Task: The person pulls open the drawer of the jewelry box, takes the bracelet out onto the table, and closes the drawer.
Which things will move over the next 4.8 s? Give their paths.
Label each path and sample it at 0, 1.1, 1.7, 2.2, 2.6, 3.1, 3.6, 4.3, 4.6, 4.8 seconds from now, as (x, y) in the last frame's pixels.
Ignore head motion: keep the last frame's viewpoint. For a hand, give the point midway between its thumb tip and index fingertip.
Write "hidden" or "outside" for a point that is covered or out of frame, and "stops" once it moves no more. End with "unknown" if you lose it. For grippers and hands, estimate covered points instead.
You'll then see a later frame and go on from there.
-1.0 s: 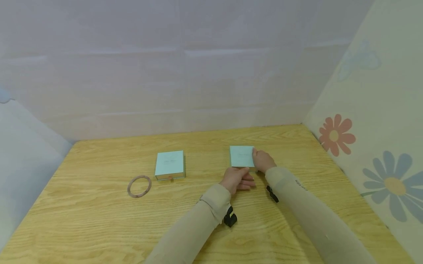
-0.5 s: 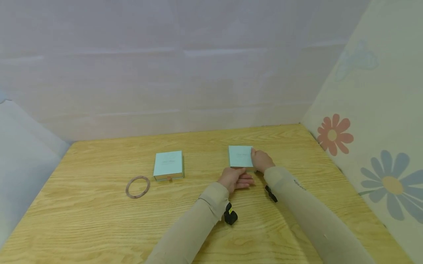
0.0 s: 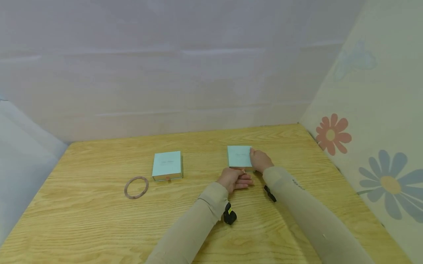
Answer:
left hand: (251, 172) (250, 174) (251, 176) (251, 177) (251, 178) (251, 178) (251, 179) stops

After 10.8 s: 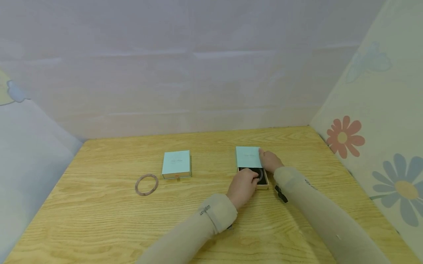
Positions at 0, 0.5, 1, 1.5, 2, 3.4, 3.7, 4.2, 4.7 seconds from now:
pinkish bangle bracelet: (252, 174) (253, 174) (253, 173) (253, 173) (253, 173) (251, 172) (247, 170) (240, 171) (234, 170)
left hand: (263, 179) (262, 184) (264, 184) (263, 182) (263, 181) (252, 170) (247, 168) (236, 167) (231, 167)

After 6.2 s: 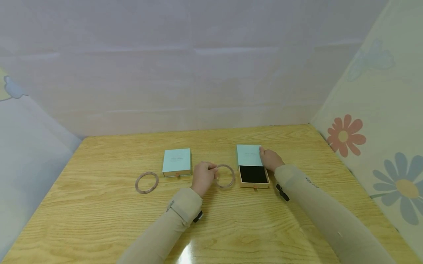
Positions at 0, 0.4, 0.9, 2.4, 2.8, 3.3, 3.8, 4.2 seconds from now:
left hand: (222, 169) (222, 171) (221, 174) (218, 176) (224, 172) (235, 175) (240, 182) (248, 187)

